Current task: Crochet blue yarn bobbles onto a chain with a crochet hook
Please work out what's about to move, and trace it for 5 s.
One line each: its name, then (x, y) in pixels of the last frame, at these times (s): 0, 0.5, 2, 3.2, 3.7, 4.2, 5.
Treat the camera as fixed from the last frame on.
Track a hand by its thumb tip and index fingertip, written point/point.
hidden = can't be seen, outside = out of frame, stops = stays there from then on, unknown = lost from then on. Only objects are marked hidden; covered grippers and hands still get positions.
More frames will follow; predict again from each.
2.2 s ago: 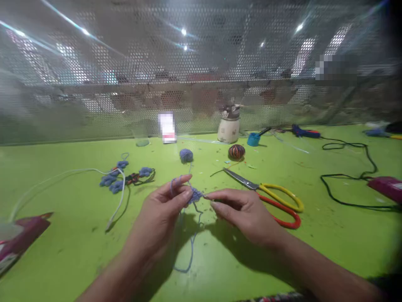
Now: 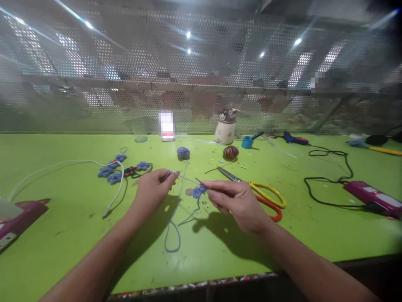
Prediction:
blue crochet piece with trailing yarn: (199, 191) (196, 193) (196, 195) (198, 191) (189, 194) stops
crochet hook: (209, 189) (206, 191) (206, 196) (205, 189) (201, 194) stops
left hand: (181, 177)/(179, 178) (194, 186)/(188, 160) (199, 195)/(188, 172) (194, 193)/(189, 172) (190, 193)/(191, 180) stops
right hand: (208, 194)/(198, 184) (204, 196)/(195, 187) (204, 197)/(194, 186) (202, 192)/(195, 181) (203, 199)/(190, 193) (214, 201)/(191, 193) (214, 203)/(191, 193)

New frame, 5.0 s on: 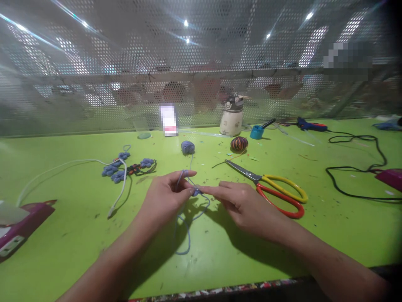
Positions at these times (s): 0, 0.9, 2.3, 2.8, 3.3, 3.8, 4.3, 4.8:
blue crochet piece with trailing yarn: (197, 192) (200, 189) (201, 186) (200, 188) (202, 189) stops
left hand: (199, 189)/(198, 175) (203, 187)/(195, 169) (200, 185)/(200, 170) (201, 182)/(197, 166) (206, 189)/(199, 168) (205, 189)/(199, 167) (202, 189)/(208, 172) (206, 181)/(199, 166)
right hand: (224, 199)/(198, 189) (211, 195)/(199, 190) (210, 191)/(200, 180) (207, 193)/(197, 185) (209, 195)/(200, 187) (210, 195)/(199, 186) (207, 190)/(203, 185) (212, 191)/(205, 184)

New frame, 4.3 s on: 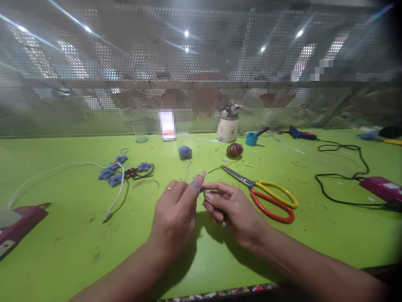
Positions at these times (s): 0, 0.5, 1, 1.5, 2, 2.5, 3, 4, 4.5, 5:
blue crochet piece with trailing yarn: (200, 190) (200, 192) (194, 189) (193, 190) (195, 193) (201, 194) (201, 198) (201, 188) (195, 193) (197, 192)
left hand: (198, 194)/(204, 177) (202, 186)/(196, 171) (196, 186)/(190, 168) (196, 185)/(193, 169) (198, 189)/(194, 178) (204, 196)/(196, 182) (205, 197)/(180, 155) (199, 189)/(187, 166) (196, 188)/(187, 165) (199, 189)/(190, 167)
right hand: (203, 195)/(199, 190) (208, 195)/(201, 189) (214, 194)/(205, 189) (215, 195)/(204, 191) (209, 200)/(202, 198) (209, 199)/(197, 182) (209, 199)/(197, 190) (210, 193)/(200, 178) (217, 198)/(198, 191) (225, 200)/(199, 188)

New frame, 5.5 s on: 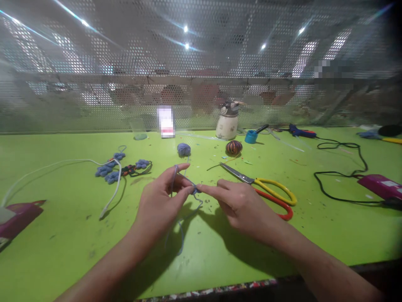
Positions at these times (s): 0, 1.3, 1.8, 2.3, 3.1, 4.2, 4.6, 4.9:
left hand: (192, 185)/(189, 166) (192, 183)/(182, 161) (195, 187)/(196, 178) (197, 192)/(201, 181) (194, 197)/(199, 180) (201, 194)/(189, 162) (203, 195)/(184, 156) (201, 195)/(184, 156)
right hand: (224, 201)/(196, 187) (218, 198)/(194, 185) (209, 196)/(195, 186) (206, 195)/(195, 183) (204, 195)/(195, 187) (202, 197)/(194, 190) stops

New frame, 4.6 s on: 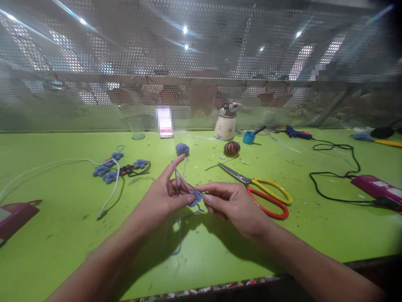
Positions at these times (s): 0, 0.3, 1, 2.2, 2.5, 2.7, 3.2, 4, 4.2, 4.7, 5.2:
blue crochet piece with trailing yarn: (196, 197) (195, 197) (196, 193) (219, 167) (217, 178) (211, 190) (198, 195) (196, 196) (196, 196) (198, 191) (195, 190)
crochet hook: (206, 194) (205, 195) (207, 191) (228, 165) (224, 174) (219, 184) (209, 191) (205, 194) (205, 194) (208, 188) (216, 188)
left hand: (201, 194)/(183, 156) (199, 194)/(182, 156) (194, 190)/(184, 158) (158, 161)/(149, 137) (139, 154)/(138, 186) (155, 158)/(170, 148) (186, 170)/(190, 158) (200, 196)/(192, 164) (196, 196)/(198, 164) (200, 187)/(191, 164) (197, 188)/(186, 161)
right hand: (200, 198)/(192, 192) (202, 199)/(191, 188) (202, 196)/(192, 187) (229, 174)/(222, 162) (226, 182)/(218, 169) (221, 192)/(211, 180) (209, 196)/(196, 187) (200, 199)/(191, 192) (198, 199)/(192, 193) (205, 192)/(198, 186) (213, 191)/(204, 188)

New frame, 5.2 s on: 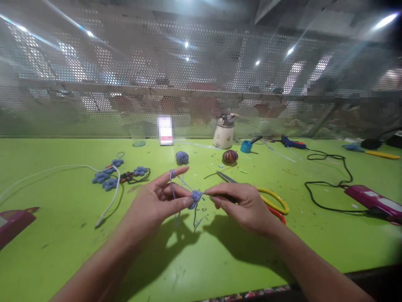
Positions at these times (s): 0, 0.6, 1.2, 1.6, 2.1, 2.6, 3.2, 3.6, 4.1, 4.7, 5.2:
crochet hook: (215, 196) (217, 197) (215, 199) (216, 198) (217, 199) (216, 199) (217, 201) (209, 199) (207, 200) (207, 197) (203, 199)
left hand: (197, 196)/(187, 169) (197, 197)/(188, 171) (196, 199)/(191, 175) (199, 198)/(188, 171) (197, 198)/(189, 174) (199, 203)/(187, 168) (198, 200)/(193, 174) (199, 202)/(198, 184) (202, 204)/(196, 177) (198, 202)/(194, 177) (203, 199)/(194, 181)
right hand: (213, 199)/(204, 196) (217, 199)/(206, 198) (213, 204)/(204, 201) (214, 201)/(205, 198) (219, 200)/(208, 201) (219, 201)/(207, 201) (220, 202)/(209, 202) (209, 203)/(203, 200) (204, 203)/(193, 190) (204, 204)/(194, 190) (201, 204)/(191, 194)

